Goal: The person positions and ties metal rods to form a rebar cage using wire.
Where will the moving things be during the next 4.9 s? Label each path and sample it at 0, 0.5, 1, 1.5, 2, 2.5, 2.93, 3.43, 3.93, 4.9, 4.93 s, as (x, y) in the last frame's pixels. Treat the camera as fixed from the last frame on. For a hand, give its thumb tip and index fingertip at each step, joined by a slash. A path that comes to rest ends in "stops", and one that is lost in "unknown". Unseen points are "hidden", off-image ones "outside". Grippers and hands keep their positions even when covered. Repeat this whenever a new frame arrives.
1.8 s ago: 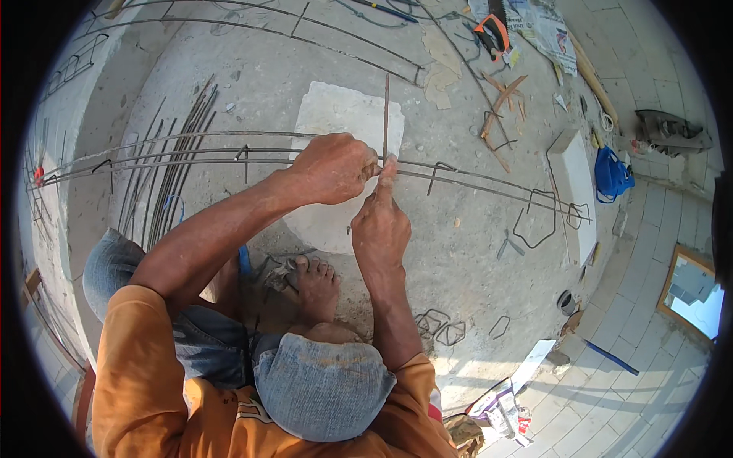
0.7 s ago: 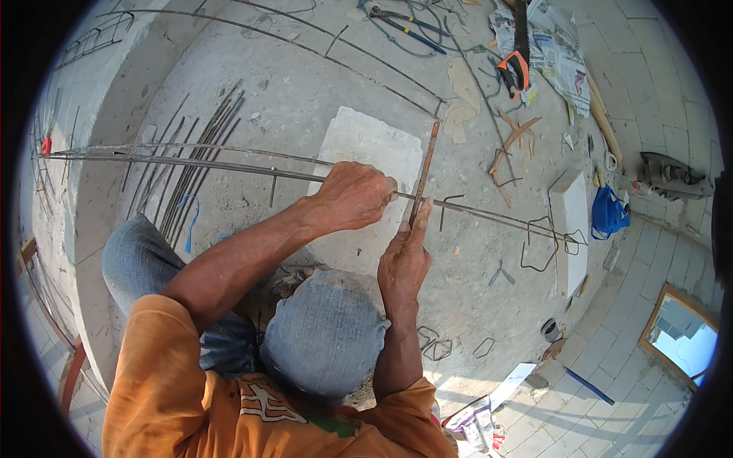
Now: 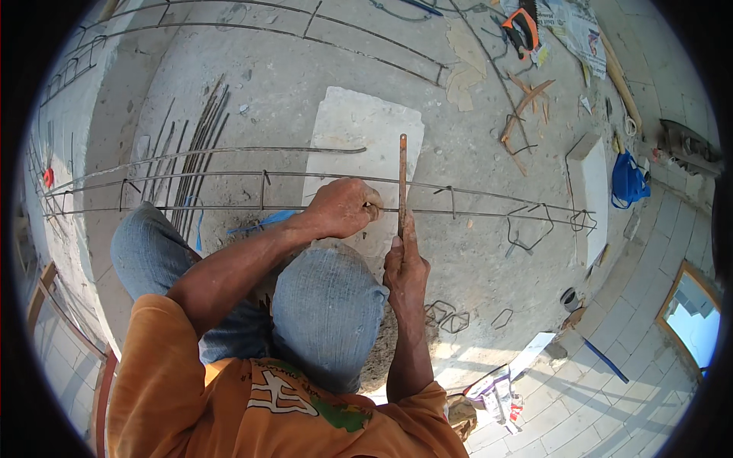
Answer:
rusty orange hacksaw blade: (402, 206) (388, 201) (389, 195) (391, 216) (401, 186) (412, 193) (409, 204) (413, 183) (429, 211) (409, 192) (407, 201)
long rebar frame with stirrups: (349, 194) (347, 190) (347, 184) (351, 179) (359, 178) (368, 177) (367, 176) stops
left hand: (376, 210)/(376, 206) (375, 208)/(373, 203) (374, 201)/(370, 197) (376, 199)/(375, 198) (383, 199)/(385, 197) (389, 191)/(387, 191) (389, 189)/(387, 188) (391, 187)/(386, 189) (393, 189)/(389, 186) stops
right hand: (394, 243)/(410, 213) (375, 235)/(390, 211) (374, 223)/(394, 200) (375, 243)/(401, 217) (386, 229)/(414, 198) (395, 227)/(421, 197) (391, 238)/(419, 208) (401, 228)/(426, 197) (404, 242)/(435, 216) (391, 229)/(419, 196) (388, 229)/(418, 195)

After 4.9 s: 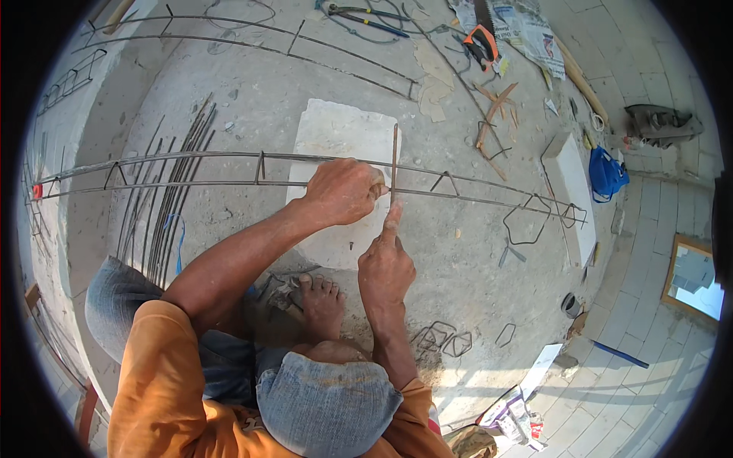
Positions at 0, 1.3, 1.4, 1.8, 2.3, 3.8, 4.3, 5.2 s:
rusty orange hacksaw blade: (393, 197) (437, 269) (434, 279) (411, 290) stops
long rebar frame with stirrups: (349, 173) (340, 174) (344, 173) (355, 174) (335, 207) (328, 228) (328, 236) (303, 238)
left hand: (376, 188)/(376, 188) (366, 190)/(364, 187) (372, 189)/(369, 180) (372, 164)/(364, 164) (370, 206)/(370, 205) (345, 241)/(348, 239) (356, 258)/(356, 254) (334, 226)/(327, 200)
right hand: (376, 234)/(404, 192) (417, 285)/(441, 270) (415, 298)/(435, 284) (452, 276)/(467, 271) (562, 202)/(551, 217) (586, 285)/(575, 287) (568, 269)/(559, 273) (528, 231)/(521, 225)

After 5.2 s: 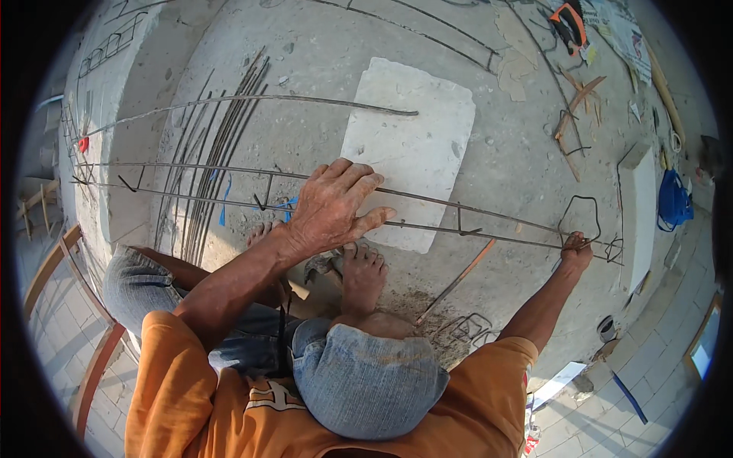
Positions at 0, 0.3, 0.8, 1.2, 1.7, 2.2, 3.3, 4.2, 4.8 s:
rusty orange hacksaw blade: (456, 282) (456, 282) (464, 280) (462, 282) (475, 282) (401, 191) (400, 289) (395, 190) (396, 189)
long rebar frame with stirrups: (355, 202) (336, 179) (359, 157) (358, 159) (363, 151) (368, 152) (375, 140) (362, 143) (365, 146)
left hand: (383, 202)/(379, 173) (370, 194)/(368, 168) (385, 169)/(369, 159) (390, 167)/(361, 166) (375, 192)/(398, 128) (371, 169)/(391, 134) (379, 159)/(395, 131) (365, 146)/(389, 125) (366, 146)/(389, 127)
right hand: (589, 239)/(584, 231) (586, 216)/(579, 215) (461, 282)/(478, 281) (451, 288)/(462, 287) (470, 291)/(477, 282) (417, 222)/(433, 189) (453, 270)/(467, 238) (392, 218)/(418, 182) (401, 220)/(428, 186)

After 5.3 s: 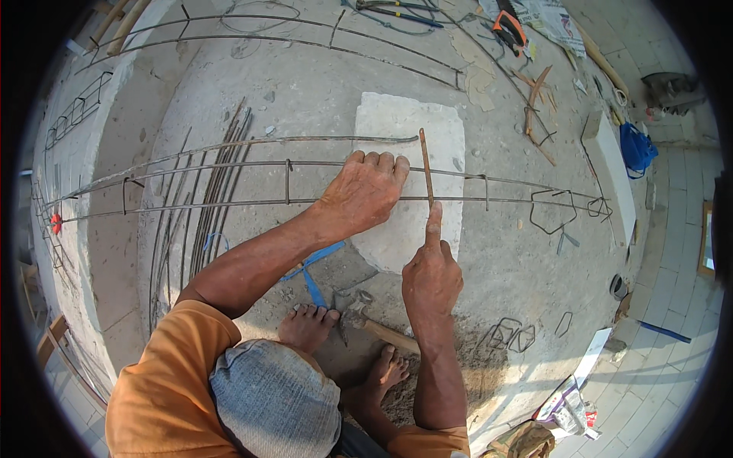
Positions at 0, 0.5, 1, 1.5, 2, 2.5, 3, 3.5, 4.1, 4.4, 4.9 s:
rusty orange hacksaw blade: (432, 203) (436, 207) (441, 172) (432, 175) (430, 191) (429, 198) (442, 217) (472, 223) (422, 207) (419, 202) (418, 203)
left hand: (383, 180)/(390, 163) (374, 184)/(393, 162) (384, 192)/(394, 171) (388, 188)/(392, 175) (387, 186)/(392, 173) (382, 196)/(395, 165) (384, 193)/(399, 163) (383, 190)/(404, 158) (387, 198)/(397, 188) (387, 203)/(396, 195) (403, 202)/(402, 202)
right hand: (421, 252)/(439, 202) (424, 257)/(442, 208) (433, 220)/(451, 170) (425, 216)/(443, 174) (420, 236)/(439, 189) (430, 239)/(441, 201) (438, 236)/(445, 222) (467, 251)/(476, 229) (413, 227)/(426, 213) stops

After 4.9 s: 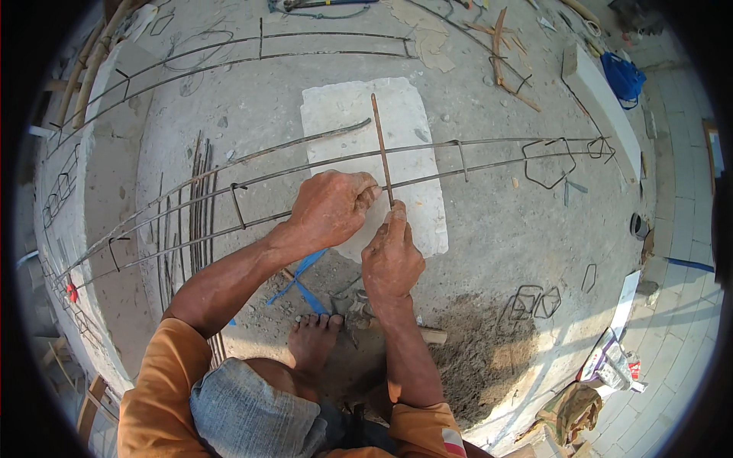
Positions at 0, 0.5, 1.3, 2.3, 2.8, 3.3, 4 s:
rusty orange hacksaw blade: (388, 187) (389, 179) (389, 199) (394, 209) (392, 208) (393, 197) (387, 188)
left hand: (369, 190)/(370, 191) (371, 186)/(367, 185) (370, 184)/(361, 183) (372, 187)/(366, 185) (367, 170)/(361, 169) (367, 177)/(361, 177) (368, 188)/(362, 186)
right hand: (385, 218)/(400, 195) (384, 218)/(400, 194) (383, 237)/(402, 210) (385, 244)/(402, 218) (390, 241)/(402, 223) (392, 233)/(403, 211) (381, 219)/(395, 197)

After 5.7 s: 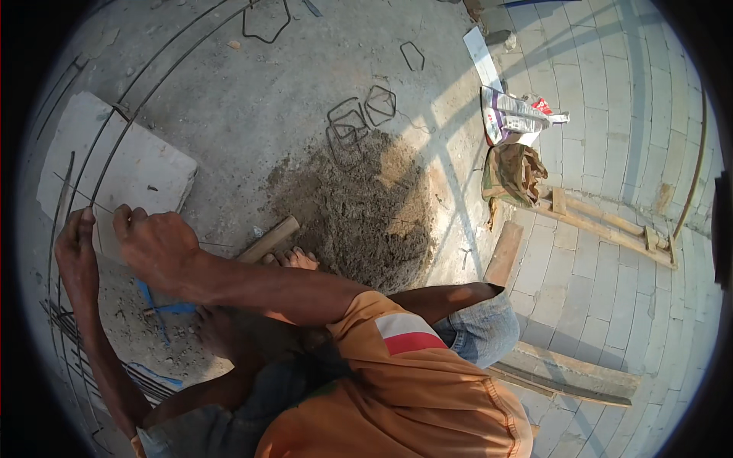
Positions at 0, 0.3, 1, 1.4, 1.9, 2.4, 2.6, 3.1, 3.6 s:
rusty orange hacksaw blade: (124, 216) (129, 218) (132, 82) hidden (620, 259) (560, 269) (582, 273) (596, 238) (632, 257)
long rebar frame with stirrups: (76, 227) (73, 221) (90, 151) stops
torn brown paper piece: (493, 210) (493, 210) (493, 210) (493, 210) (493, 210) (489, 209) (482, 222) (573, 265) (615, 267)
left hand: (82, 208)/(81, 210) (82, 205)/(81, 209) (79, 67)/(116, 84) unknown
right hand: (128, 239)/(122, 202) (136, 244)/(130, 207) (153, 91)/(155, 129) (579, 304)/(557, 273) (498, 278)/(499, 276) (480, 209)/(482, 205) (475, 223)/(473, 222) (569, 271)/(567, 265) (617, 268)/(612, 262)

